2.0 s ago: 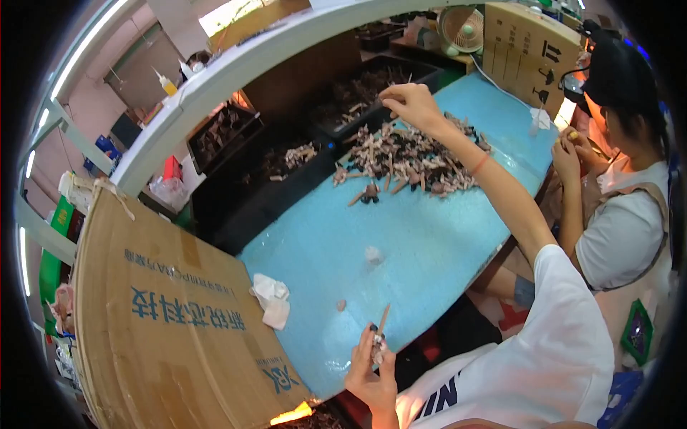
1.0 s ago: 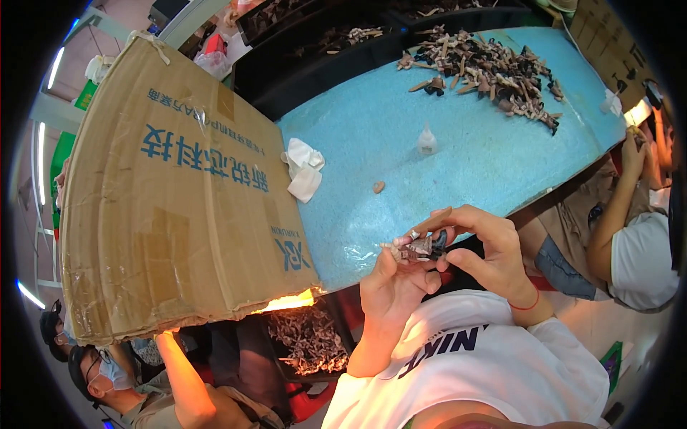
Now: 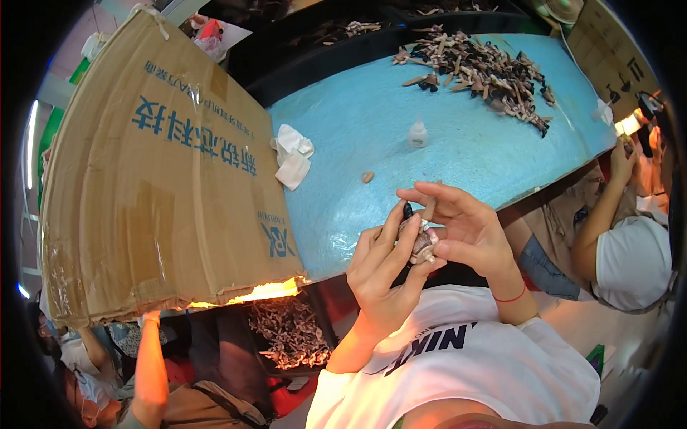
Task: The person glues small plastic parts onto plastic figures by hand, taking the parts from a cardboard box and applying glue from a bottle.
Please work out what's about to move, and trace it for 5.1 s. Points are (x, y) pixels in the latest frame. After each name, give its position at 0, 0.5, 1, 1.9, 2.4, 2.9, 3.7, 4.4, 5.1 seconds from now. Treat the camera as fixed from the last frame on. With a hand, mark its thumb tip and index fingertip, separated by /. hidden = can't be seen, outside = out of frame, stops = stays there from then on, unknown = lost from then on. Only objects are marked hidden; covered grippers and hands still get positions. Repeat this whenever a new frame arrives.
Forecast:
plastic figure with sword: (420, 238) (419, 231) (407, 226) (354, 7) hidden hidden hidden hidden hidden
plastic figure with sword: (426, 82) (426, 82) (426, 82) (426, 82) (428, 82) (459, 98) (382, 233) (382, 240) hidden
small white glue bottle: (418, 134) (418, 134) (418, 134) (418, 134) (418, 134) (418, 134) (418, 134) (481, 248) (472, 274)
left hand: (431, 258)/(411, 217) (421, 252)/(411, 213) (355, 222)/(405, 215) (386, 241)/(416, 231) (393, 239)/(418, 231) (408, 236)/(427, 225) (380, 238)/(382, 223) (388, 246)/(373, 226) unknown
right hand: (433, 252)/(421, 179) (431, 247)/(419, 185) (438, 227)/(439, 183) outside (434, 77)/(435, 69) (469, 98)/(466, 98) (442, 146)/(439, 129) (474, 262)/(483, 238) (460, 290)/(475, 264)

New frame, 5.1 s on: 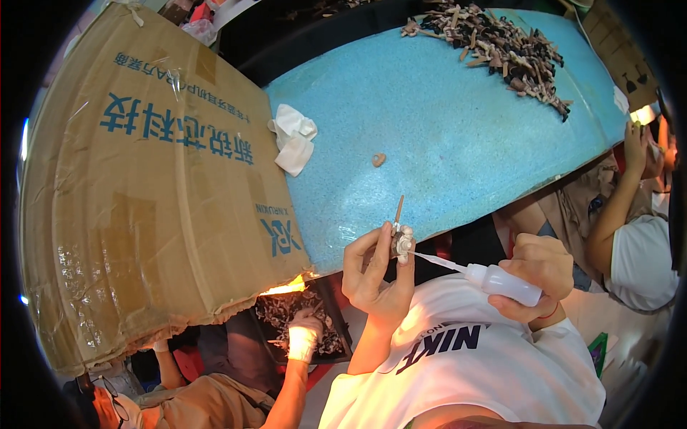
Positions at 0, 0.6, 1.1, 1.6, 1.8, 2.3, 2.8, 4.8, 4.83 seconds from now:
right hand: (485, 295)/(504, 269) (482, 296)/(501, 270) (482, 297)/(500, 270) (487, 290)/(506, 263) (486, 291)/(503, 265) (485, 299)/(505, 272) (481, 308)/(499, 276) (480, 295)/(500, 270) (481, 295)/(500, 269)

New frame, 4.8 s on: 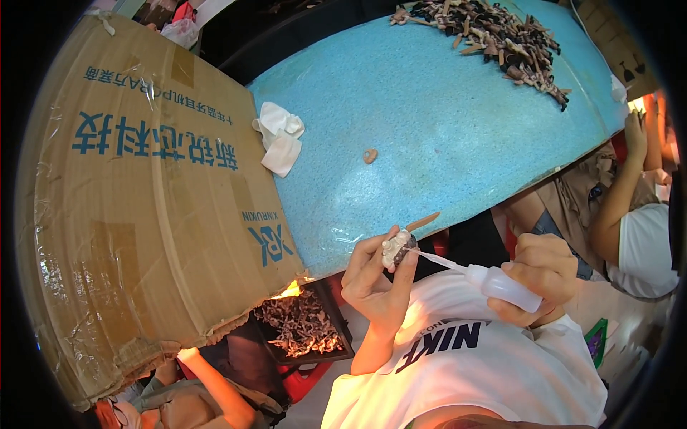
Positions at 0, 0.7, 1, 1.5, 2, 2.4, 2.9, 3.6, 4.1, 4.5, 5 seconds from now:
plastic figure with sword: (398, 249) (356, 243) (347, 243) (353, 243) (367, 241) (370, 247) (371, 245) (380, 254) (393, 259) (385, 246) (387, 243)
small white glue bottle: (502, 286) (421, 105) (424, 99) stops
small beige oval plastic part: (370, 156) (370, 156) (370, 156) (376, 162) (393, 251) (386, 251) (385, 250) (398, 267) (410, 275) (395, 265) (367, 248)
left hand: (402, 253)/(397, 240) (357, 252)/(351, 235) (355, 250)/(349, 235) (363, 248)/(347, 234) (366, 251)/(352, 234) (368, 250)/(352, 237) (365, 251)/(353, 237) (383, 273)/(365, 235) (399, 279)/(386, 244) (390, 266)/(364, 221) (353, 260)/(379, 228)
right hand: (483, 301)/(503, 275) (423, 120)/(422, 101) (441, 112)/(443, 92) (384, 166)/(374, 157) (402, 251)/(393, 236) (396, 247)/(396, 240) (394, 245)/(396, 240) (404, 264)/(402, 244) (414, 274)/(396, 220) (404, 261)/(388, 207) (408, 264)/(399, 229)

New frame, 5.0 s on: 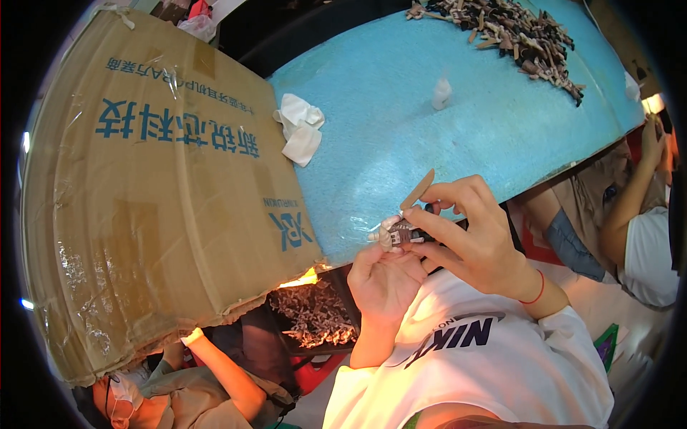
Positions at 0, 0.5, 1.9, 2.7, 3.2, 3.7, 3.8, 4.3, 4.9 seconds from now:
plastic figure with sword: (404, 230) (408, 241) (431, 248) (446, 252) (469, 242) (455, 242) (454, 243) (457, 243) (449, 244)
small beige oval plastic part: (384, 235) (393, 246) (432, 268) (450, 271) hidden hidden hidden hidden hidden
left hand: (371, 246)/(396, 215) (365, 245)/(391, 232) (443, 265)/(422, 225) (448, 264)/(434, 228) (459, 261)/(454, 227) (455, 258)/(449, 228) (454, 256)/(449, 226) (453, 258)/(451, 232) (442, 261)/(443, 230)
right hand: (423, 251)/(416, 215) (438, 255)/(428, 226) (451, 267)/(433, 215) (459, 266)/(446, 241) (476, 254)/(470, 203) (468, 255)/(465, 197) stops

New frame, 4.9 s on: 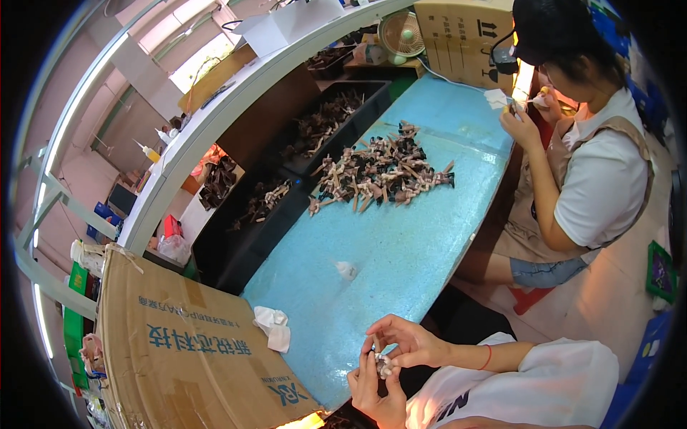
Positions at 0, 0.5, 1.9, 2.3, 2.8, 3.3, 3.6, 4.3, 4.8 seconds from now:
plastic figure with sword: (382, 363) (380, 362) (361, 374) (358, 377) (356, 374) (354, 381) (347, 354) hidden hidden
left hand: (387, 374)/(369, 357) (392, 372)/(371, 358) (375, 380)/(356, 360) (326, 391)/(352, 361) (332, 381)/(345, 369) (328, 402)/(358, 367) (333, 384)/(355, 352) (371, 367)/(377, 353) outside

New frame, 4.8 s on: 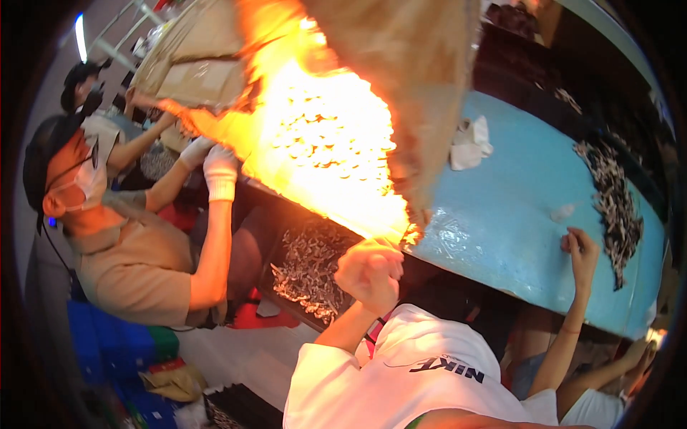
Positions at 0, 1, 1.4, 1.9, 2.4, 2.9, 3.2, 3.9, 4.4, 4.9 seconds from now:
plastic figure with sword: hidden hidden hidden hidden hidden hidden hidden hidden (612, 244) (601, 261)
left hand: (376, 261)/(389, 266) (344, 189)/(348, 185) (362, 90)/(365, 89) (360, 94)/(362, 90) (359, 104)/(360, 100) (351, 117)/(349, 111) (341, 127)/(340, 119) (473, 272)/(477, 265) (488, 237)/(501, 226) (524, 286)/(540, 274)
right hand: (571, 237)/(568, 232) (552, 259)/(550, 251) (546, 259)/(544, 252) (546, 260)/(545, 254) (546, 258)/(545, 254) (545, 259)/(543, 254) (545, 260)/(543, 256) (545, 269)/(546, 264) (604, 253)/(608, 250) (604, 265)/(607, 260)

